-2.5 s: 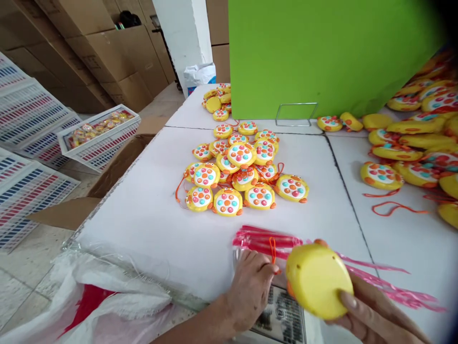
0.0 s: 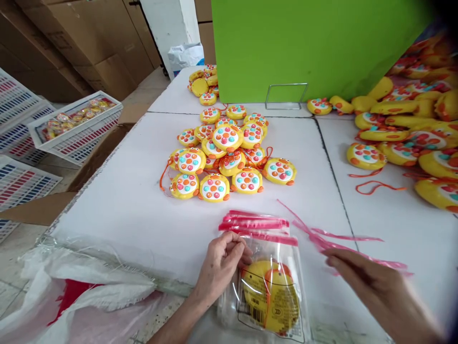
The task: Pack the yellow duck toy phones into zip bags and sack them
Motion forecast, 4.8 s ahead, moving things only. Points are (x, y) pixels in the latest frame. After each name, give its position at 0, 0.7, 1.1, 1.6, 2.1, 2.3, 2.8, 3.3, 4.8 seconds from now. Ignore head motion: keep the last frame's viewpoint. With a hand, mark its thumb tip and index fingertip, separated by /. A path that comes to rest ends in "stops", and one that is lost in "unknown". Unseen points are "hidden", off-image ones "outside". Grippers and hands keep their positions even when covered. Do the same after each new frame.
yellow duck toy phone: (270, 292) (271, 295) (259, 285) (198, 250) outside hidden hidden hidden hidden
yellow duck toy phone: (280, 171) (280, 171) (280, 171) (287, 176) (297, 184) (289, 209) (265, 251) (277, 252) hidden
clear printed plastic bag: (266, 294) (266, 299) (258, 285) (194, 258) outside hidden hidden hidden hidden
thin pink peel-off strip: (301, 223) (309, 212) stops
left hand: (248, 244)/(247, 251) (239, 244)/(242, 252) (228, 256)/(224, 258) (164, 238)/(174, 230) (124, 189)/(117, 163) (245, 245)/(256, 235) (265, 260)/(255, 238) (271, 269)/(256, 238) (266, 271)/(274, 256)
right hand: (336, 267)/(328, 256) (302, 262)/(302, 274) (317, 233)/(310, 221) unknown

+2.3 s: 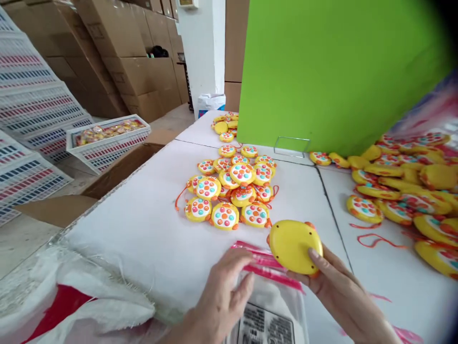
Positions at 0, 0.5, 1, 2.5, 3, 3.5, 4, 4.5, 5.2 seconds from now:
yellow duck toy phone: (295, 247) (274, 283) (285, 287) hidden (304, 299) (295, 300) (287, 301) (280, 318) outside
clear printed plastic bag: (266, 311) (266, 311) (266, 311) (266, 311) (266, 311) (266, 311) outside outside (255, 343)
left hand: (254, 275)/(265, 266) (273, 293)/(264, 270) (279, 302)/(265, 270) (270, 312)/(279, 296) (253, 307)/(261, 285) (261, 301)/(266, 313) (259, 316)/(270, 322) (247, 286)/(249, 299) (244, 287)/(244, 281)
right hand: (308, 241)/(301, 222) (293, 266)/(278, 244) (318, 316)/(309, 272) unknown

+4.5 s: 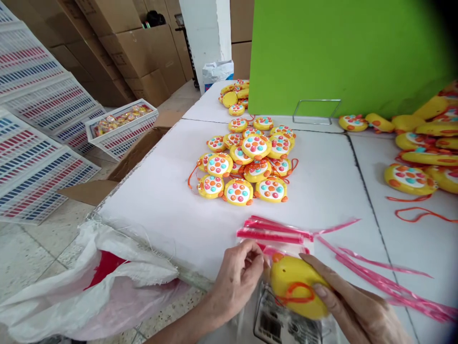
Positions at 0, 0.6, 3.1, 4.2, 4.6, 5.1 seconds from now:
yellow duck toy phone: (299, 287) (279, 319) (303, 321) (114, 135) hidden hidden
yellow duck toy phone: (271, 189) (271, 189) (271, 189) (271, 189) (271, 190) (280, 199)
clear printed plastic bag: (286, 317) (275, 310) (297, 319) (112, 135) hidden hidden
thin pink peel-off strip: hidden (284, 259) (331, 205) stops
left hand: (263, 256)/(265, 268) (261, 257)/(260, 252) (261, 262)/(266, 274) (137, 195)/(132, 176) (281, 281)/(289, 273) (279, 272)/(292, 261)
right hand: (317, 293)/(302, 259) (291, 301)/(289, 307) (329, 286)/(329, 302) (309, 226)/(306, 213) (283, 201)/(269, 184) (292, 212)/(277, 191)

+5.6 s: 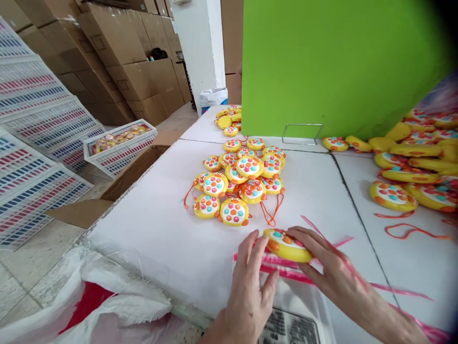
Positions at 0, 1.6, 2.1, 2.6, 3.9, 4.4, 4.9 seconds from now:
yellow duck toy phone: (288, 246) (334, 327) (331, 329) (329, 331) hidden (304, 303) (298, 322)
clear printed plastic bag: (292, 315) (292, 315) (292, 315) (292, 315) (292, 315) outside outside
left hand: (271, 272)/(269, 239) (317, 282)/(323, 294) (330, 248)/(335, 254) (367, 230)/(379, 225) (289, 307)/(294, 309) (277, 314)/(280, 311) (262, 280)/(265, 296)
right hand: (299, 257)/(287, 235) outside/(312, 318) unknown

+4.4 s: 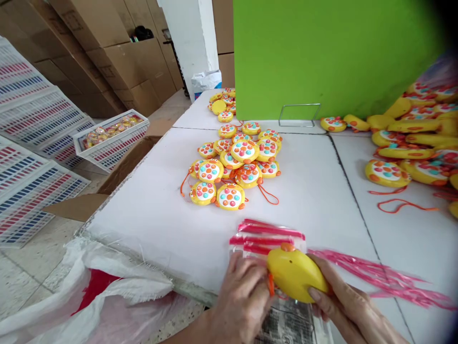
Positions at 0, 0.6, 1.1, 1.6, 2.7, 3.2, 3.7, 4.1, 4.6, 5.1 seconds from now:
yellow duck toy phone: (297, 274) (291, 290) (281, 319) (290, 314) hidden hidden (286, 295) (291, 313) (293, 315) (289, 313)
clear printed plastic bag: (285, 318) (279, 326) (271, 314) (291, 308) hidden hidden (287, 301) (286, 322) (288, 321) (290, 314)
thin pink peel-off strip: hidden hidden (269, 256) (280, 263) outside outside outside outside outside outside
left hand: (271, 285)/(274, 282) (258, 256)/(260, 270) (265, 267)/(269, 278) (268, 266)/(270, 274) unknown
right hand: (323, 300)/(310, 261) (312, 300)/(293, 263) (279, 277)/(271, 274) (294, 255)/(290, 262) outside outside outside outside outside outside

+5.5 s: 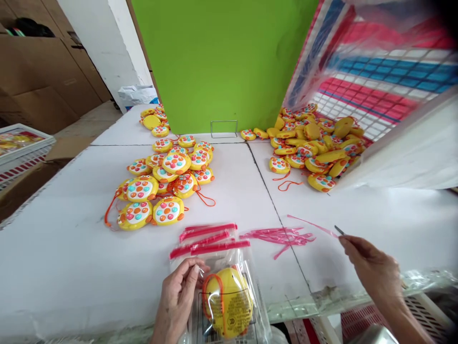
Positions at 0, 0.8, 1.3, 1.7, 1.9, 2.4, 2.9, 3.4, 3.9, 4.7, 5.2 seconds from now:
yellow duck toy phone: (228, 301) (227, 299) (227, 295) (226, 292) (224, 294) (226, 292) (201, 287) (156, 284) outside hidden hidden
yellow duck toy phone: (168, 211) (168, 211) (168, 211) (168, 211) (168, 211) (168, 211) (168, 211) (168, 211) (161, 216) (228, 235) (236, 244)
clear printed plastic bag: (225, 302) (226, 301) (227, 297) (224, 297) (222, 299) (224, 299) (198, 290) (155, 285) outside hidden hidden
thin pink peel-off strip: (313, 225) (302, 231) (292, 228) (284, 214) stops
left hand: (199, 265)/(205, 266) (199, 260)/(202, 265) (200, 259)/(203, 262) (200, 258)/(204, 262) (199, 258)/(204, 261) (194, 262)/(200, 265) (158, 261)/(167, 268) (114, 281)/(100, 288) (106, 247)/(122, 235) (213, 267)/(215, 266) (200, 266)/(211, 248)
right hand: (340, 238)/(340, 239) (326, 253)/(319, 246) (319, 247)/(317, 243) (318, 242)/(326, 229) (318, 251)/(322, 233) (239, 259)/(245, 266) (228, 246)/(235, 254) (200, 232)/(204, 246) (171, 224)/(150, 208) (232, 244)/(233, 228) (243, 242)/(241, 237)

